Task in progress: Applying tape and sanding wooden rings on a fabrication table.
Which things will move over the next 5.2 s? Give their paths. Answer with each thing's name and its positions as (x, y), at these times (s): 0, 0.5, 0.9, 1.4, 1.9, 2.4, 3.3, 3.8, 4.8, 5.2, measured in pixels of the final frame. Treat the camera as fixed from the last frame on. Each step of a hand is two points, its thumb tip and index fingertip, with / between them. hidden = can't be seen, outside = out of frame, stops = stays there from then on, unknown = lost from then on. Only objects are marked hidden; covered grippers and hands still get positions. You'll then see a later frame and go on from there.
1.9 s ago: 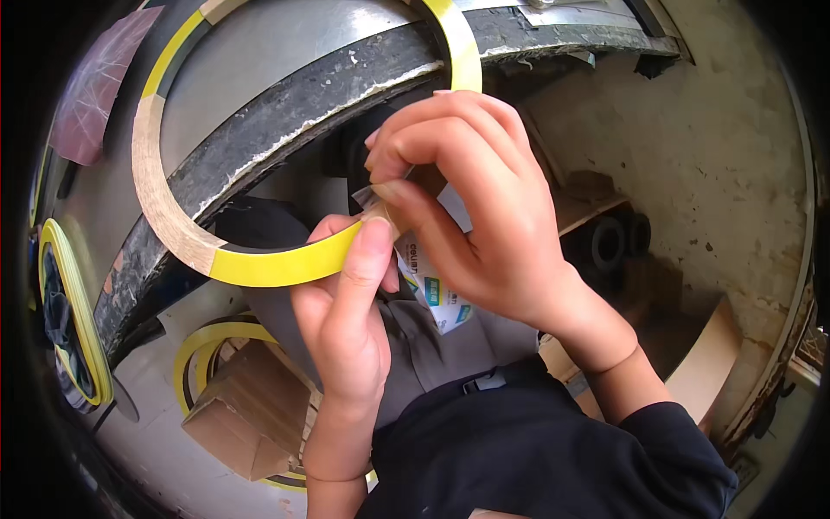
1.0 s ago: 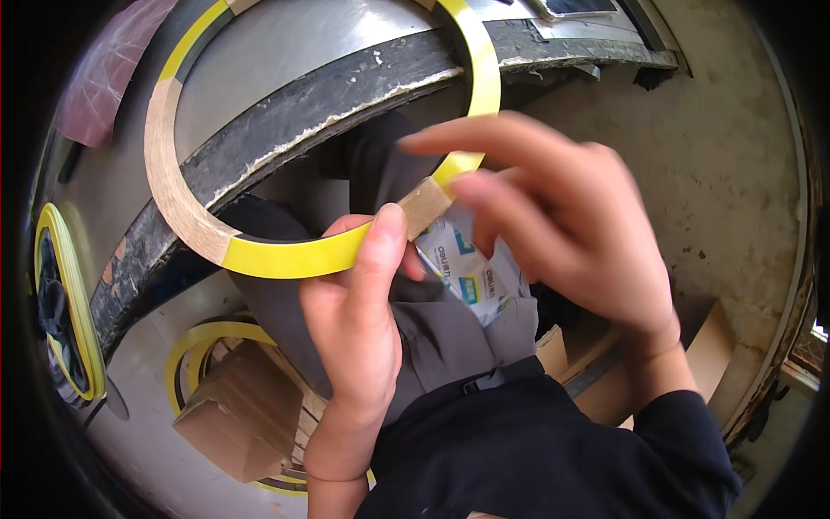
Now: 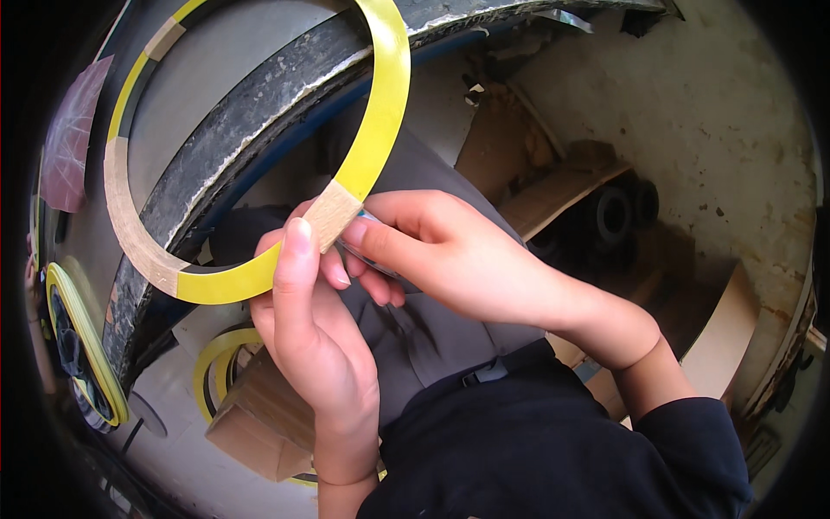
yellow and black ring with brown paper wraps: (257, 136) (255, 153) (256, 178) (252, 209) (246, 202) (241, 204) (246, 219) (249, 205) (215, 130) (224, 125)
clear tape roll with white printed core: (383, 262) (334, 201) (287, 216) (271, 237) (300, 212) (198, 272) (409, 372) (456, 357) (331, 273) (303, 221)
left hand: (285, 230)/(333, 247) (289, 251)/(316, 233) (306, 294)/(330, 263) (325, 311)/(362, 295) (371, 300)/(368, 274) (368, 303)/(356, 265) (374, 302)/(344, 255) (406, 302)/(359, 243) (318, 255)/(288, 216) (322, 218)/(283, 179)
right hand: (352, 224)/(358, 273) (349, 238)/(334, 240) (355, 263)/(320, 230) (362, 291)/(313, 280) (432, 216)/(420, 254) (124, 196)/(173, 231) (354, 341)/(412, 417) (402, 309)/(482, 401) outside outside

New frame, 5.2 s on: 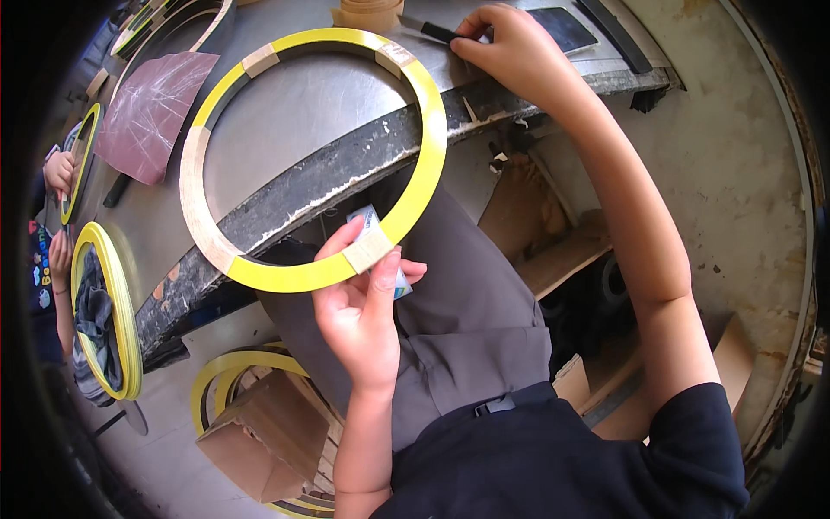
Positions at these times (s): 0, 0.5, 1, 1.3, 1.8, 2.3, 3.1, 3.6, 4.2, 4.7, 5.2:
clear tape roll with white printed core: (380, 252) (399, 291) (386, 288) (377, 291) (390, 311) (323, 359) (275, 364) (200, 398) (149, 284) (141, 282) (141, 282)
knife with black taped handle: (434, 31) (452, 313) (424, 311) (418, 305) (440, 287) (533, 240) (221, 174) (182, 146) (184, 118) (246, 79) (269, 113)
left hand: (391, 252)/(359, 217) (371, 266)/(363, 239) (361, 276)/(364, 253) (376, 273)/(384, 261) (372, 293)/(374, 291) (326, 375)/(318, 368) (303, 390)/(274, 376) (209, 441)/(184, 429) (176, 269)/(158, 242) unknown
right hand: (457, 48)/(469, 38) (471, 327)/(442, 326) (428, 309)/(413, 332) (423, 299)/(412, 320) (452, 265)/(431, 272) (542, 247)/(538, 236) (236, 226)/(258, 199) (201, 163)/(225, 159) (210, 130)/(217, 132) (276, 97)/(304, 98) (455, 174)/(518, 240)

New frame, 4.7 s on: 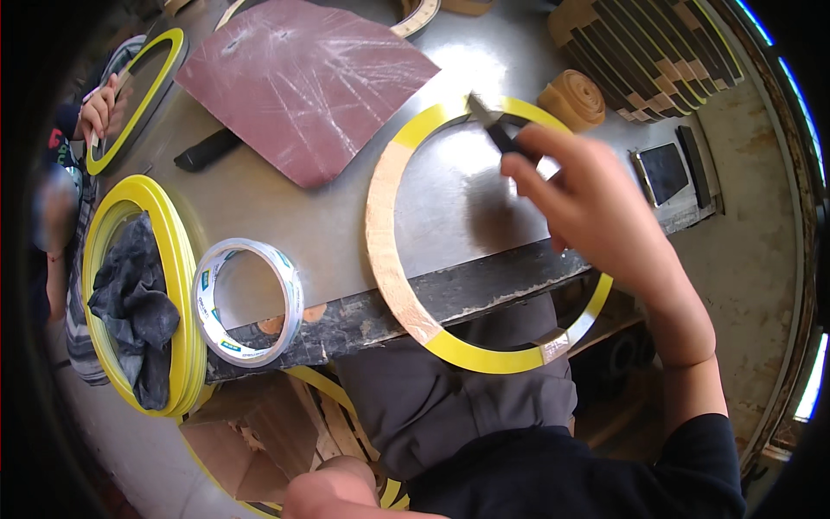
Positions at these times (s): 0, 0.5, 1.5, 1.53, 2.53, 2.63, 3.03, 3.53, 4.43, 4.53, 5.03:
yellow and black ring with brown paper wraps: (490, 234) (490, 234) (482, 226) (485, 224) (760, 320) (804, 264) (701, 4) outside outside outside (673, 1)
knife with black taped handle: (499, 134) (514, 193) stops
right hand: (510, 166)/(520, 174) (607, 289)/(618, 340) (500, 121)/(496, 100) (507, 117)/(504, 95) unknown

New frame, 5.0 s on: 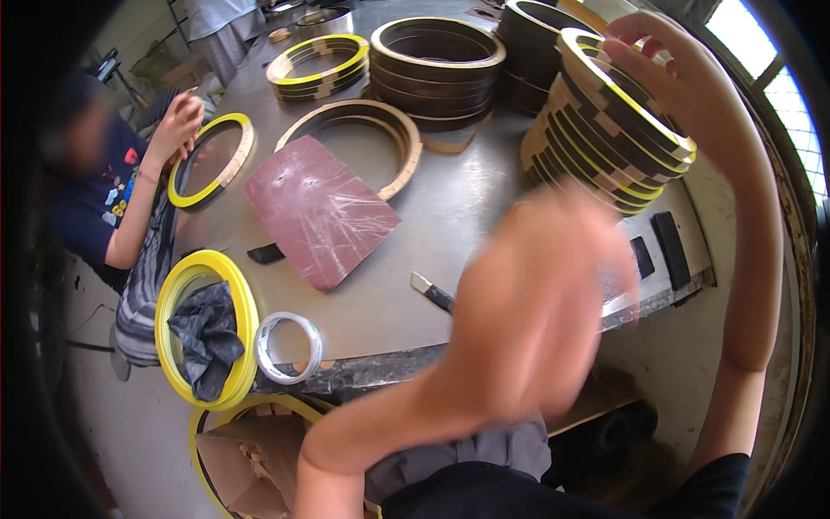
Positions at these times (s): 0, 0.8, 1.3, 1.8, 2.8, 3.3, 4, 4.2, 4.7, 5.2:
knife with black taped handle: (434, 293) (434, 293) (430, 296) (472, 203) (480, 201) stops
maroon sandpaper sheet: (320, 211) (297, 238) (276, 224) (229, 222) stops
dark ring with tan face: (349, 149) (347, 151) (341, 155) (342, 156) (483, 279) (439, 317) (451, 322) stops
dark grey cloth: (205, 335) (205, 335) (205, 335) (205, 335) (205, 335) (205, 335) (205, 335) (205, 331) (181, 295) (320, 172)
left hand: (582, 260)/(600, 245) (290, 158)/(285, 153) (257, 151)/(245, 131) (306, 174)/(288, 179) (375, 255)/(336, 260) (363, 328)/(338, 337) (214, 249)/(192, 243) (192, 352)/(175, 325) (148, 287)/(140, 271) (232, 394)/(220, 379)
right hand: (594, 62)/(600, 56) (385, 139)/(425, 153) (443, 307)/(484, 283) (423, 159)/(463, 180) (585, 247)/(618, 265) (512, 292)/(529, 290) (556, 392)/(572, 381) (522, 400)/(536, 390) (193, 299)/(154, 241) (261, 225)/(263, 208)

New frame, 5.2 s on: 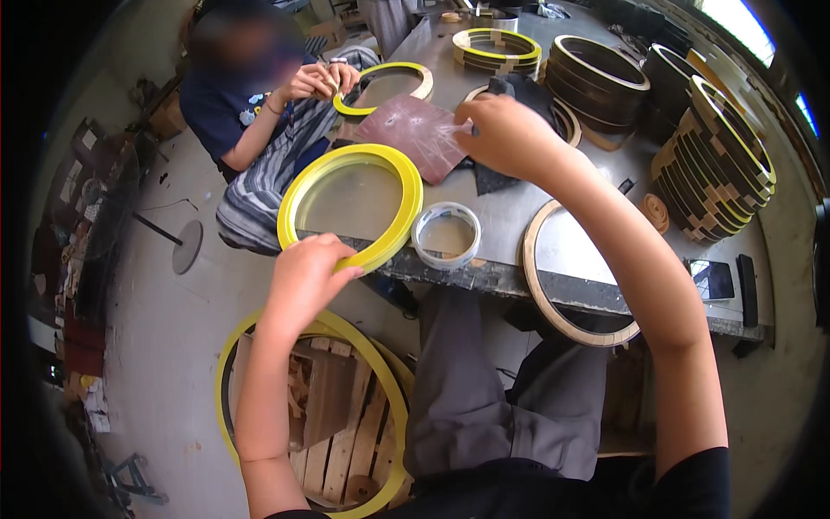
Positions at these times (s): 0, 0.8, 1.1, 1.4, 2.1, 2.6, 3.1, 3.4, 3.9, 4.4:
dark ring with tan face: (590, 270) (590, 270) (590, 270) (590, 270) (592, 281) (611, 284) (634, 293) (639, 296) (630, 302) (609, 300)
thin flat yellow ring: (350, 208) (296, 88) (447, 160) (516, 208) (598, 279) (622, 283) (644, 290) (648, 291) (637, 293) (611, 295)
left hand: (353, 277)/(348, 258) (157, 141)/(185, 124) (290, 150)/(318, 141) (356, 176)/(385, 162) (570, 346)/(584, 320) (559, 309)/(575, 281) (608, 316)/(622, 279) (624, 326)/(647, 288) (598, 302)/(610, 277) (594, 341)/(613, 324)
right hand: (469, 135)/(470, 127) (460, 148)/(479, 107) (570, 146)/(538, 143) (631, 215)/(608, 210) (604, 357)/(615, 323) (657, 343)/(655, 324) (692, 361)/(682, 322) (668, 346)/(674, 323) (712, 354)/(690, 334) (653, 365)/(659, 334)

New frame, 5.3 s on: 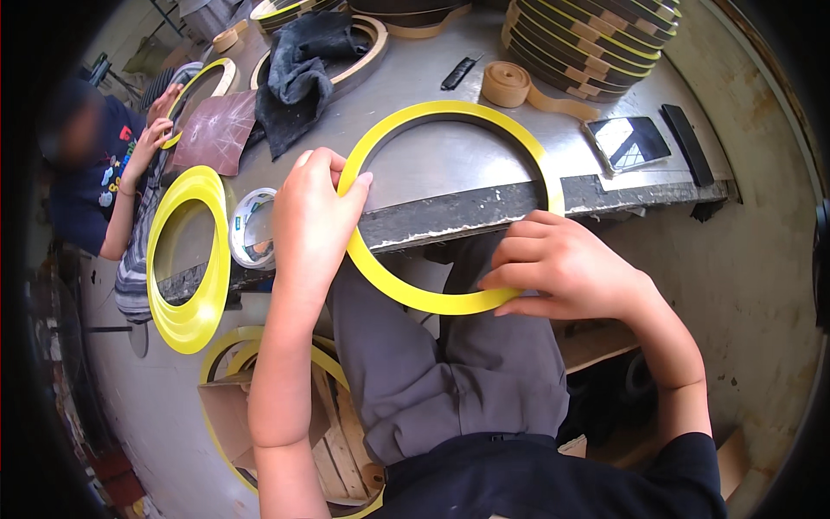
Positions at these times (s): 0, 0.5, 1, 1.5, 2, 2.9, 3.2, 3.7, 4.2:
brown paper strip roll: (506, 83) (506, 83) (506, 83) (516, 76) (625, 291) (441, 477) (399, 441) (386, 414) (407, 412)
left hand: (364, 179)/(339, 174) (364, 162)/(339, 170) (350, 166)/(326, 173) (366, 150)/(334, 126) (435, 316)/(446, 280) (376, 483)/(435, 368) (352, 432)/(413, 374) (351, 420)/(368, 384) (386, 453)/(415, 416)
right hand: (510, 309)/(500, 285) (513, 288)/(503, 249) (524, 141)/(542, 131) (526, 97)/(510, 57) (617, 338)/(633, 250) (476, 487)/(435, 491) (429, 454)/(372, 459) (405, 414)/(350, 392) (423, 416)/(362, 393)

